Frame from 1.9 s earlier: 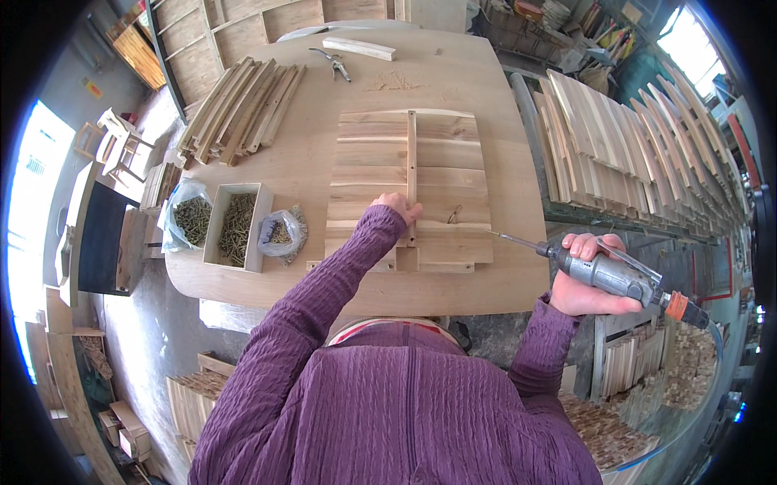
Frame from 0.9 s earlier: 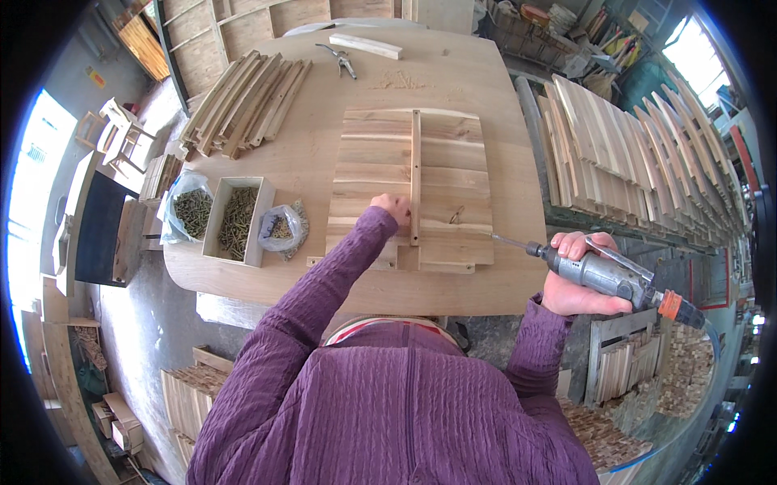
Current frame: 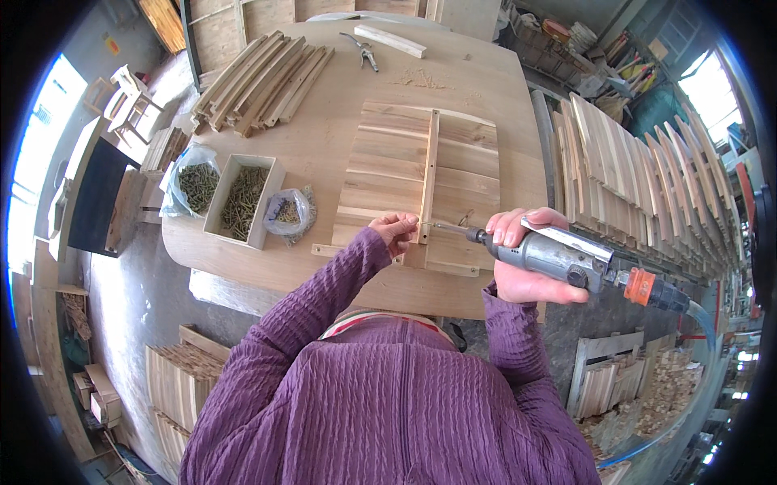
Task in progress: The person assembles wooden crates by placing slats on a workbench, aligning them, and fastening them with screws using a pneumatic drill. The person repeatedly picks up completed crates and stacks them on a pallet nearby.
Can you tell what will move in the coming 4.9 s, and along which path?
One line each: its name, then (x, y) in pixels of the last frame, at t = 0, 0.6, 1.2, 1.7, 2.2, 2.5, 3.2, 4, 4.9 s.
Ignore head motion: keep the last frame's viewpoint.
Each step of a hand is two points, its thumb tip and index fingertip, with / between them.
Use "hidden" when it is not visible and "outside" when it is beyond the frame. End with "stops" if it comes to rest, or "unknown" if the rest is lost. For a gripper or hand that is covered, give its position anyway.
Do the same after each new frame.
pneumatic drill with air hose: (552, 258) (539, 256) (504, 211) (476, 192) (469, 198) (467, 195) (467, 196) (531, 337) (612, 335)
left hand: (413, 219)/(412, 221) (418, 224)/(422, 219) (420, 245)/(433, 230) (421, 207)/(411, 183) (433, 206)/(426, 170) (435, 205)/(428, 169) (374, 215)/(378, 214) (402, 244)/(413, 250) (389, 261)/(395, 259)
right hand: (585, 315)/(535, 218) (570, 310)/(520, 215) (520, 234)/(475, 185) (484, 204)/(447, 179) (472, 216)/(442, 187) (470, 213)/(440, 186) (473, 204)/(448, 180) (554, 390)/(526, 295) (623, 382)/(622, 291)

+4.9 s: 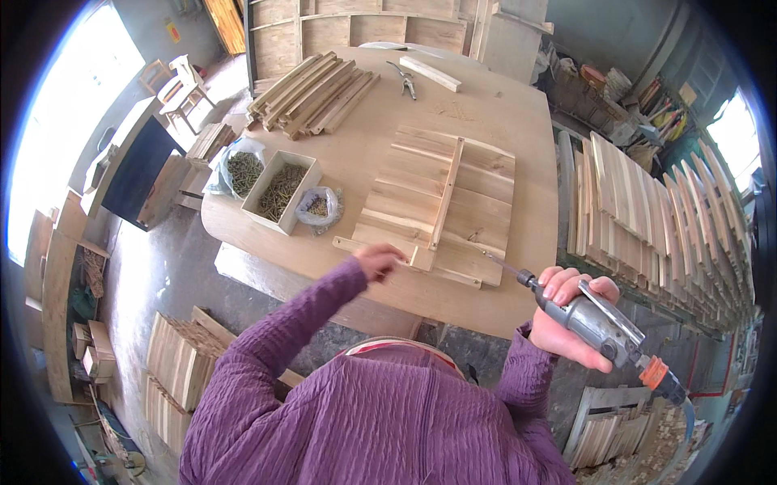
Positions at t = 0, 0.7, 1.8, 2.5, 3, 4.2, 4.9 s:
pneumatic drill with air hose: (591, 324) (590, 270) (565, 231) (519, 221) (526, 221) (484, 139) (477, 129)
left hand: (396, 260)/(402, 260) (323, 209)/(320, 209) (358, 200)/(358, 203) (426, 205)/(428, 210) (425, 202)/(429, 206) (451, 208)/(454, 207) (422, 240)/(424, 243)
right hand: (605, 378)/(600, 279) (598, 335)/(595, 226) (591, 289)/(561, 192) (540, 280)/(512, 186) (541, 284)/(516, 183) (489, 136)/(477, 130) (477, 125)/(468, 125)

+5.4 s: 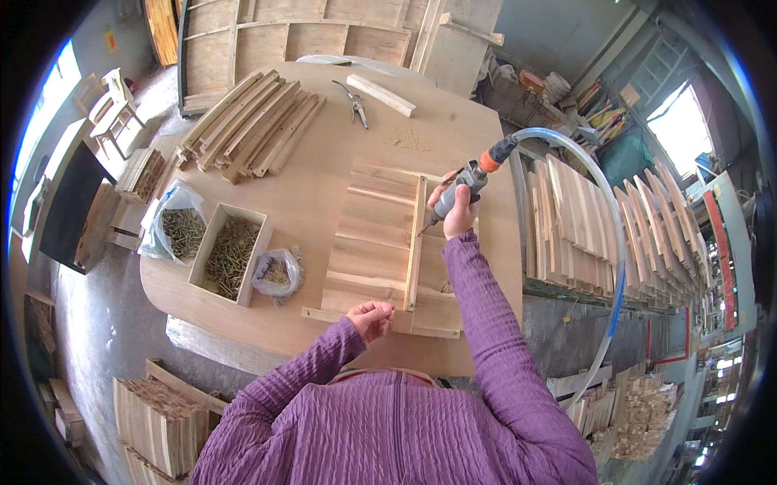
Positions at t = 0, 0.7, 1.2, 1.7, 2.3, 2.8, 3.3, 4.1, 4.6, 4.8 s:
pneumatic drill with air hose: (461, 188) (519, 300) (525, 334) (535, 329) (535, 318) (543, 297) (534, 249) (481, 130) (453, 121) (452, 122)
left hand: (387, 308)/(389, 308) (382, 266)/(390, 268) (383, 273)/(393, 279) (290, 259)/(287, 254) (282, 265)/(281, 265) (309, 242)/(308, 235) (406, 221)/(409, 217) (423, 191)/(425, 177) (420, 201)/(416, 180) (442, 270)/(440, 268)
right hand: (464, 184)/(449, 177) (554, 334)/(499, 262) (549, 372)/(509, 294) (557, 367)/(526, 288) (557, 359)/(528, 279) (561, 340)/(537, 262) (553, 297)/(524, 220) (483, 133)/(467, 121) (448, 117)/(443, 124) (445, 118)/(441, 124)

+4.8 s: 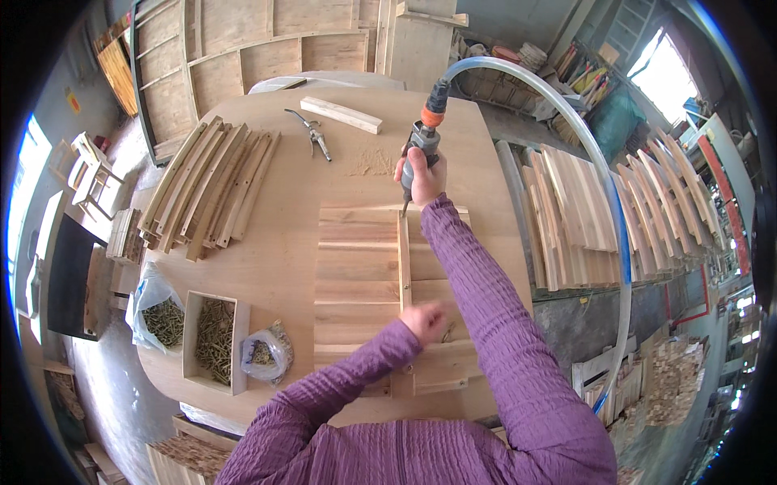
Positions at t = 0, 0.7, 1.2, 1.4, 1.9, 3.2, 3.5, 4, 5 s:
pneumatic drill with air hose: (420, 150) (479, 156) (538, 318) (524, 332) (525, 339) stops
wooden slat panel: (395, 292) (395, 292) (395, 292) (395, 292) (398, 289) (391, 255) (514, 217) (604, 230) (594, 216)
narrow wooden batten: (404, 286) (404, 286) (404, 286) (404, 286) (404, 286) (395, 263) (533, 212) (613, 222) (601, 210)
left hand: (440, 317)/(437, 315) (445, 350)/(445, 346) (440, 344)/(447, 337) (397, 346)/(401, 330) (338, 370)/(323, 343) (232, 328)/(239, 315) (329, 350)/(329, 340) (384, 365)/(385, 362) (380, 375)/(382, 373)
right hand: (410, 147)/(408, 151) (485, 158)/(455, 133) (555, 318)/(525, 305) (541, 333)/(517, 319) (471, 350)/(482, 340) (488, 291)/(480, 289) (565, 287)/(554, 272) (614, 275)/(609, 265) (609, 252)/(604, 245)

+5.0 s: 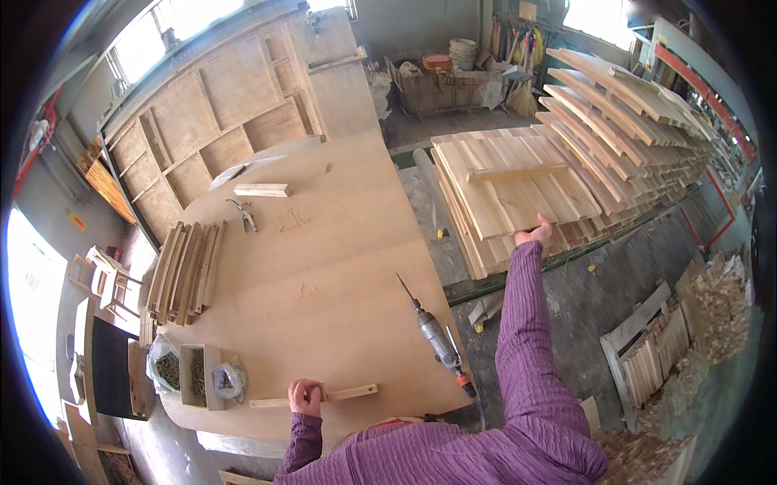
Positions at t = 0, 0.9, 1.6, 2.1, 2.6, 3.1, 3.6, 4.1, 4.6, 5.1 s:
left hand: (315, 390)/(316, 387) (314, 390)/(315, 387) (318, 387)/(312, 375) (374, 426)/(392, 414) (379, 408)/(407, 401) (386, 402)/(412, 402) (387, 401)/(420, 402) (390, 393)/(420, 391) (385, 396)/(416, 389) (403, 421)/(425, 417)
right hand: (542, 212)/(538, 207) (553, 221)/(545, 217) (558, 256)/(549, 250) (442, 473)/(446, 474) outside/(424, 483) outside outside outside outside outside

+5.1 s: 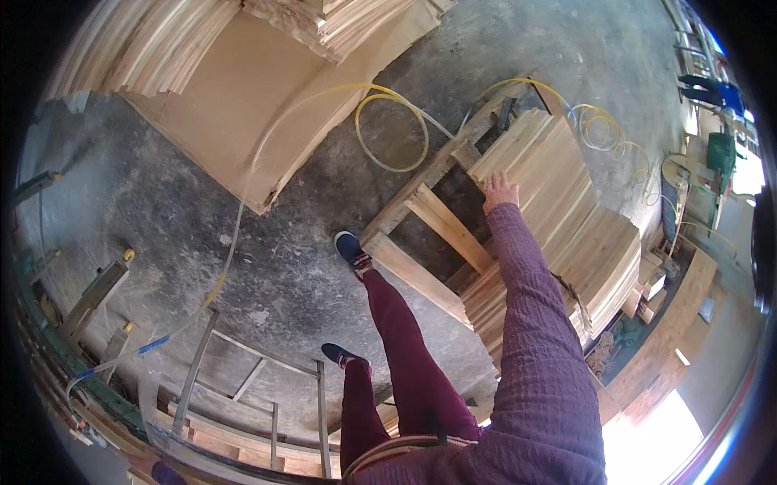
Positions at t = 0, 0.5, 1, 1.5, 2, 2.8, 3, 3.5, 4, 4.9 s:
pneumatic drill with air hose: (87, 433) (87, 433) (87, 433) (87, 433) (87, 433) (87, 433) (87, 433) (87, 433) (87, 433) (91, 410)
wooden slat panel with pale stripe: (534, 173) (525, 170) (575, 204) (392, 315) hidden outside outside (183, 468) (179, 466) (183, 476)
left hand: (129, 433)/(108, 436) (127, 429)/(105, 436) (145, 446)/(119, 450) (190, 446)/(192, 437) unknown
right hand: (489, 196)/(491, 173) (499, 190)/(502, 179) (547, 217)/(549, 213) (495, 406)/(493, 379) unknown

